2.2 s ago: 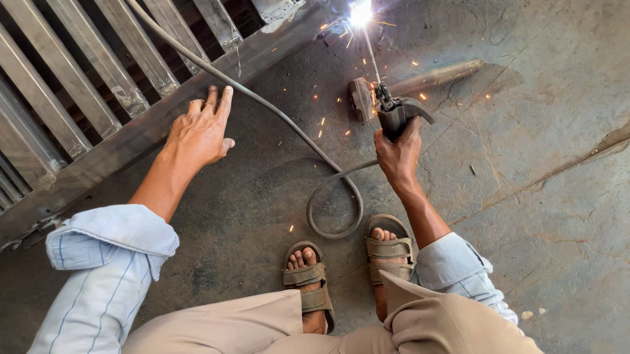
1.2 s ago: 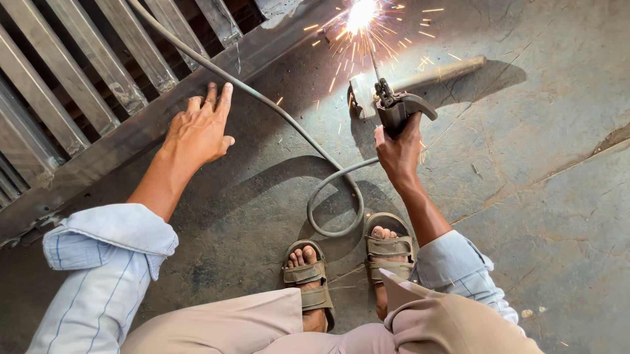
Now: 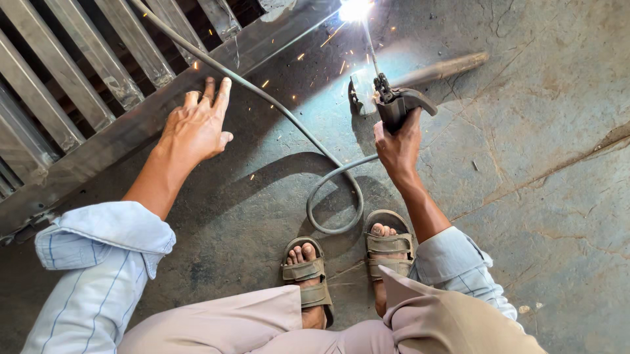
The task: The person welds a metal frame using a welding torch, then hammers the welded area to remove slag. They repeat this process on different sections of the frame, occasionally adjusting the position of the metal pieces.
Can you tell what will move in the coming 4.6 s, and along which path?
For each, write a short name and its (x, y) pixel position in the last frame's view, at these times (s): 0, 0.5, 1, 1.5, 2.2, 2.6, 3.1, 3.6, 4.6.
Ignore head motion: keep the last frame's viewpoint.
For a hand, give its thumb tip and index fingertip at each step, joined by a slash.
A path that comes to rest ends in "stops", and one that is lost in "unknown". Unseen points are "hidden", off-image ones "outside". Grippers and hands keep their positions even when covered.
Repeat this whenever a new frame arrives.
black welding electrode holder with rod: (392, 107) (392, 108) (390, 107) (390, 107) (389, 106) (389, 105) (387, 104) (466, 158) (486, 208)
hammer with wooden handle: (415, 77) (415, 77) (415, 77) (415, 77) (415, 77) (415, 77) (415, 77) (415, 77) (408, 106)
left hand: (228, 140)/(223, 77) (229, 140)/(222, 77) (228, 140)/(223, 78) (228, 141)/(224, 78) (227, 140)/(223, 78) (227, 140)/(224, 78) (228, 140)/(223, 77) (318, 127)/(327, 117) (418, 121)/(408, 105)
right hand: (381, 124)/(406, 104) (382, 124)/(405, 105) (381, 122)/(404, 102) (379, 120)/(401, 106) (378, 119)/(401, 102) (379, 120)/(401, 106) (380, 119)/(400, 103) (443, 156)/(463, 150) (462, 210)/(482, 200)

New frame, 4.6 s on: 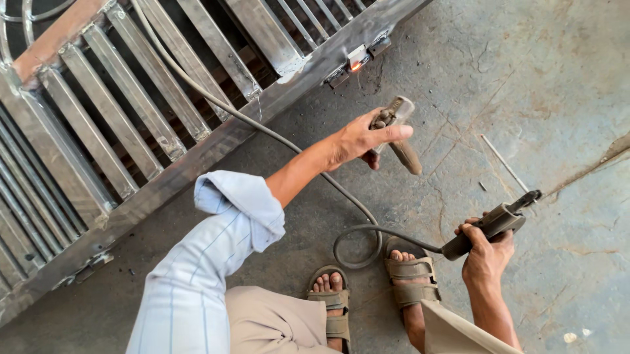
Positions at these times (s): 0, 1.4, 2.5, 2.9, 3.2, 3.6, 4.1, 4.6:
black welding electrode holder with rod: (492, 224) (448, 171) (461, 181) (463, 177) (463, 181) (461, 181) (465, 190) (468, 185)
hammer with wooden handle: (397, 136) (355, 81) (349, 118) (343, 126) (344, 137) (349, 119) (339, 119) (327, 153)
left hand: (405, 146)/(400, 136) (366, 40)/(373, 74) (365, 115)/(345, 127) (363, 125)/(338, 128) (359, 143)/(339, 142) (366, 118)/(346, 123) (363, 124)/(346, 117) (342, 150)/(326, 144)
right hand: (469, 228)/(488, 217) (432, 183)/(442, 178) (441, 187)/(454, 179) (441, 186)/(452, 178) (442, 189)/(454, 184) (441, 190)/(452, 184) (444, 192)/(456, 184) (450, 190)/(461, 182)

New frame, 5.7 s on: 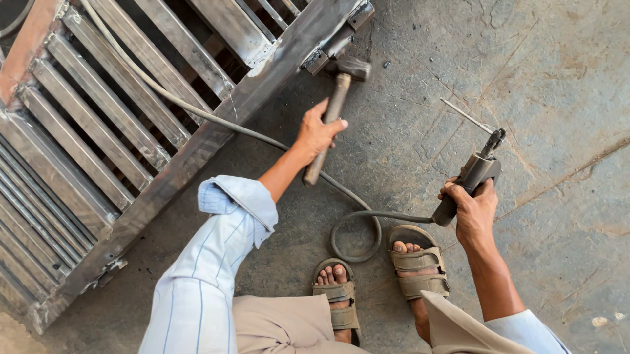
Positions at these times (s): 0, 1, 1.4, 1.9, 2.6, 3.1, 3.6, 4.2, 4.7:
black welding electrode holder with rod: (474, 176) (485, 167) (486, 168) (484, 168) hidden hidden (489, 158) stops
hammer with wooden handle: (334, 110) (318, 113) (310, 116) (321, 106) (263, 243) (263, 243) (263, 243) (263, 243) (307, 104)
square metal plate with four holes: (192, 271) (192, 271) (192, 271) (192, 271) (192, 271) (192, 271) (212, 253) (420, 154) (402, 160)
left hand: (345, 123)/(334, 97) (333, 110)/(319, 97) (324, 104)/(309, 98) (341, 107)/(334, 91) (271, 199)/(271, 191) (201, 276)/(195, 296) (218, 252)/(209, 251) (363, 127)/(338, 117) (331, 117)/(313, 119)
right hand: (451, 183)/(466, 172) (461, 170)/(465, 182) (462, 172)/(464, 181) (461, 170)/(464, 178) (353, 187)/(371, 186) (363, 184)/(381, 181) (363, 217)/(374, 205) (423, 162)/(424, 154) (407, 163)/(406, 160)

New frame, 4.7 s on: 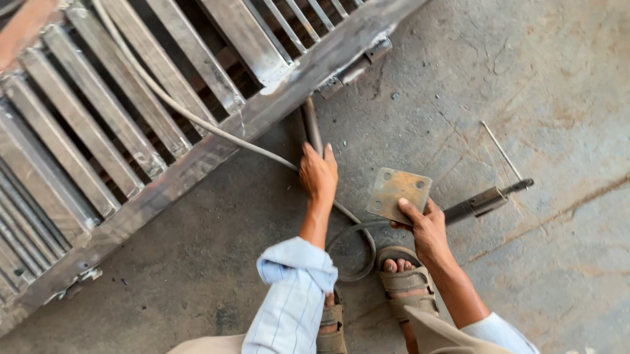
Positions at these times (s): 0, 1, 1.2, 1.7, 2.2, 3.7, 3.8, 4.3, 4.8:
black welding electrode holder with rod: (479, 205) (479, 205) (479, 205) (479, 205) (479, 205) (478, 169) (449, 153) (401, 146) (389, 150)
hammer with wooden handle: (313, 136) (338, 127) (344, 134) (347, 139) (349, 147) (331, 149) (329, 150) (326, 153) (334, 149)
square metal plate with four holes: (400, 196) (420, 90) (401, 98) (368, 96) (374, 101) (437, 154) stops
left hand: (331, 145)/(313, 145) (351, 150)/(343, 151) (355, 158)/(347, 158) (360, 163)/(353, 163) (368, 164)/(360, 166) (364, 165)/(357, 163) (364, 166)/(355, 162) stops
right hand: (405, 200)/(403, 196) (426, 103)/(420, 102) (420, 104)/(408, 107) (383, 104)/(375, 107) (389, 104)/(382, 110) (443, 182)/(458, 174) (425, 172)/(443, 165) (390, 163)/(409, 153) (378, 165)/(397, 152)

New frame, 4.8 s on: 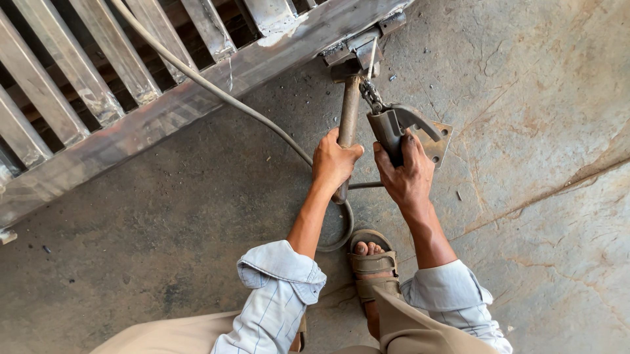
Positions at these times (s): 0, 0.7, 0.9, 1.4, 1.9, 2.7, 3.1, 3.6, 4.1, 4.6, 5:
black welding electrode holder with rod: (388, 132) (386, 137) (382, 134) (381, 131) (380, 133) (376, 131) stops
right hand: (376, 145)/(398, 134) (375, 148)/(397, 134) (372, 147)/(396, 134) (371, 145)/(395, 132) (371, 146)/(395, 133) (368, 146)/(390, 132) (367, 147)/(389, 138) (366, 145)/(386, 133) (366, 144)/(382, 138) (364, 145)/(384, 134) (363, 145)/(386, 127)

